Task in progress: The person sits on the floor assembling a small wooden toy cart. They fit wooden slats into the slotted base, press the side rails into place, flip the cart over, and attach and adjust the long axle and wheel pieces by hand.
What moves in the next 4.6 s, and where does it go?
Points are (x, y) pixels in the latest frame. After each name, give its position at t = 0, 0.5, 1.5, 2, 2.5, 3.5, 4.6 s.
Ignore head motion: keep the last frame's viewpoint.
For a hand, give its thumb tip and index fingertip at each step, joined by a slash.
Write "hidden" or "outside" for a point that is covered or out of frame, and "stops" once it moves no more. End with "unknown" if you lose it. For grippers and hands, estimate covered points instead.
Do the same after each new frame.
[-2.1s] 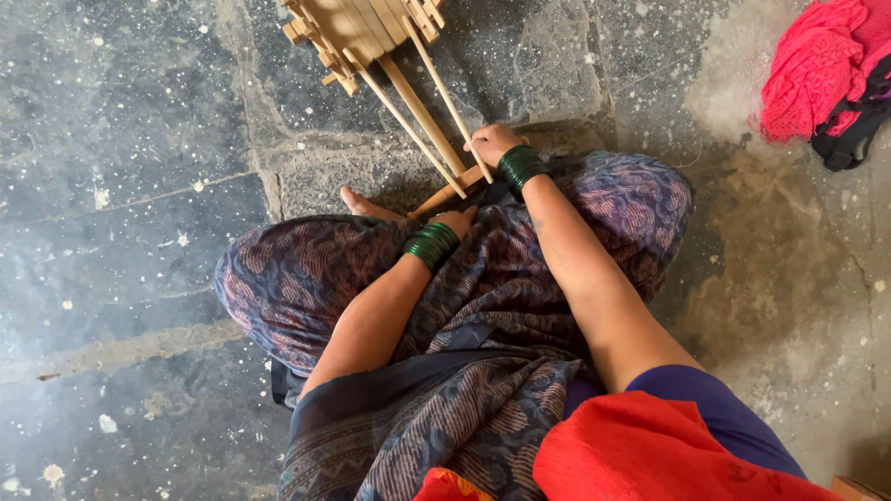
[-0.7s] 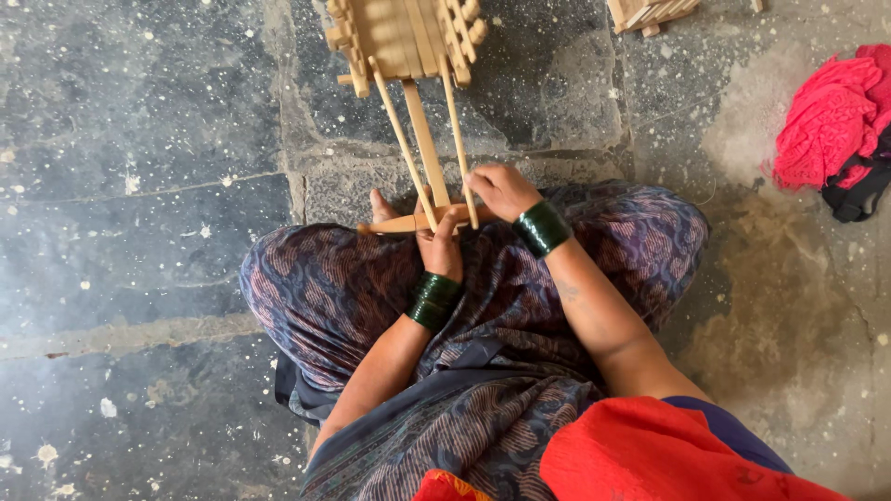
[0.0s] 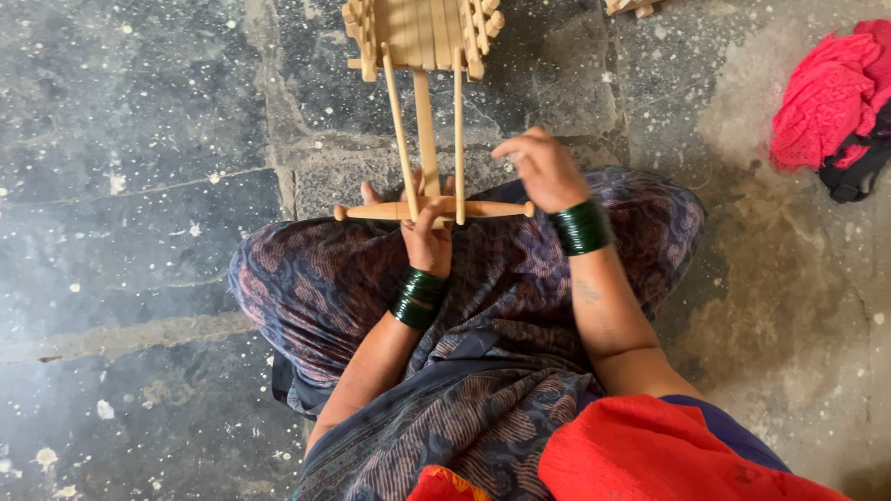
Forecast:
wooden toy cart frame with long pole and yoke: (420, 78) (420, 75) (422, 73) (421, 73) (428, 80) (433, 79) (437, 70)
left hand: (437, 204)/(416, 173) (427, 195)/(417, 169) (427, 192)/(421, 168) (444, 203)/(423, 174) (458, 214)/(434, 184) (468, 212)/(441, 182) (477, 203)/(477, 187)
right hand: (512, 152)/(499, 156) (485, 218)/(481, 187) (470, 203)/(476, 200) (458, 162)/(442, 177) (472, 136)/(454, 157) (418, 147)/(401, 166) (373, 216)/(367, 200)

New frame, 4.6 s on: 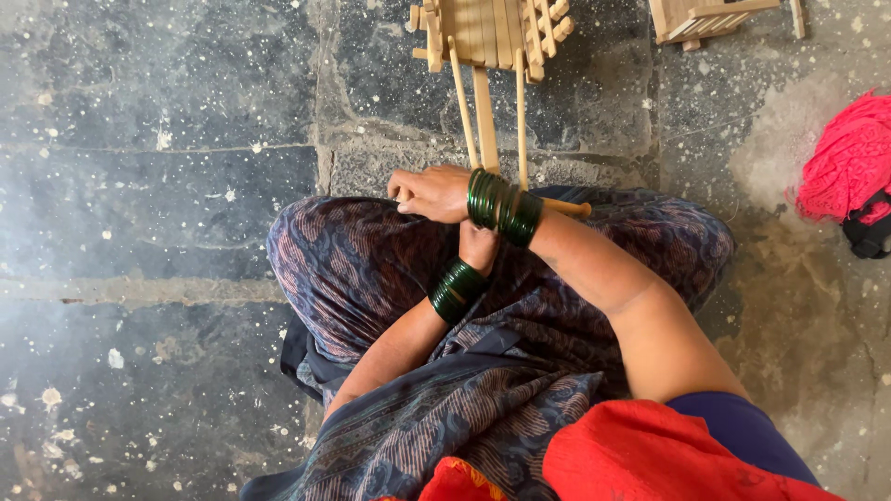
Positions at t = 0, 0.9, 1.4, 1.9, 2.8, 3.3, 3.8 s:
wooden toy cart frame with long pole and yoke: (480, 75) (481, 82) (476, 80) (479, 79) (500, 101) (514, 60) (501, 77)
left hand: (501, 210)/(503, 194) (505, 229)/(486, 186) (490, 223)/(474, 179) (495, 222)/(475, 173) (511, 171)/(493, 139) (525, 98)/(517, 84) (497, 108)/(492, 97)
right hand: (400, 207)/(395, 191) (529, 134)/(523, 119) (581, 195)/(571, 188) (554, 191)/(552, 187) (623, 173)/(639, 145) (698, 71)/(719, 33) (681, 74)/(702, 21)

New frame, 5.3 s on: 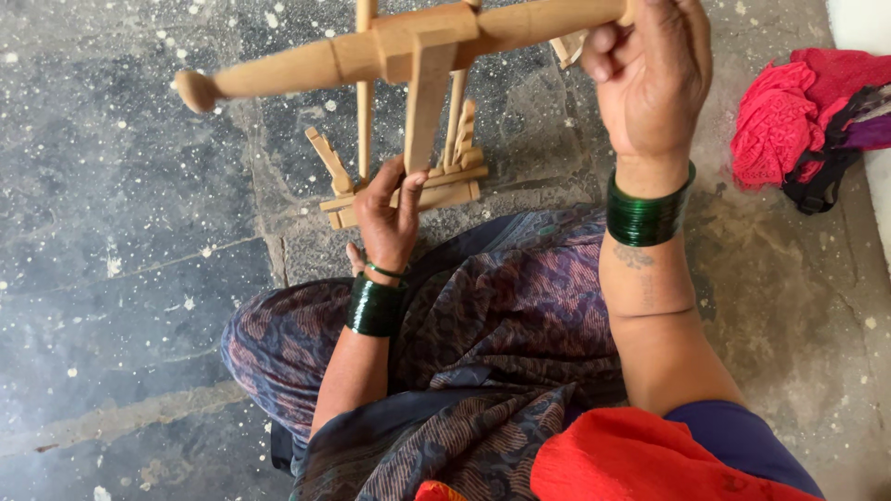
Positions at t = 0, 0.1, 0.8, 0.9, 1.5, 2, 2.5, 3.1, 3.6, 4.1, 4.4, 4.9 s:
left hand: (422, 173)/(415, 153) (421, 172)/(412, 153) (430, 173)/(423, 158) (429, 173)/(422, 156) (432, 173)/(424, 156) (430, 169)/(421, 151) (433, 166)/(425, 151) (440, 168)/(431, 153) (432, 169)/(424, 154) (434, 175)/(425, 158) (436, 170)/(430, 155) (430, 169)/(431, 176)
right hand: outside/(640, 12) outside/(639, 7) (507, 124)/(493, 118) (491, 140)/(479, 129) (490, 153)/(484, 142) (508, 178)/(473, 139) (500, 146)/(495, 126) (474, 124)/(460, 117) (471, 82)/(464, 91) (484, 89)/(457, 92) (468, 117)/(448, 113) (480, 62)/(457, 60)

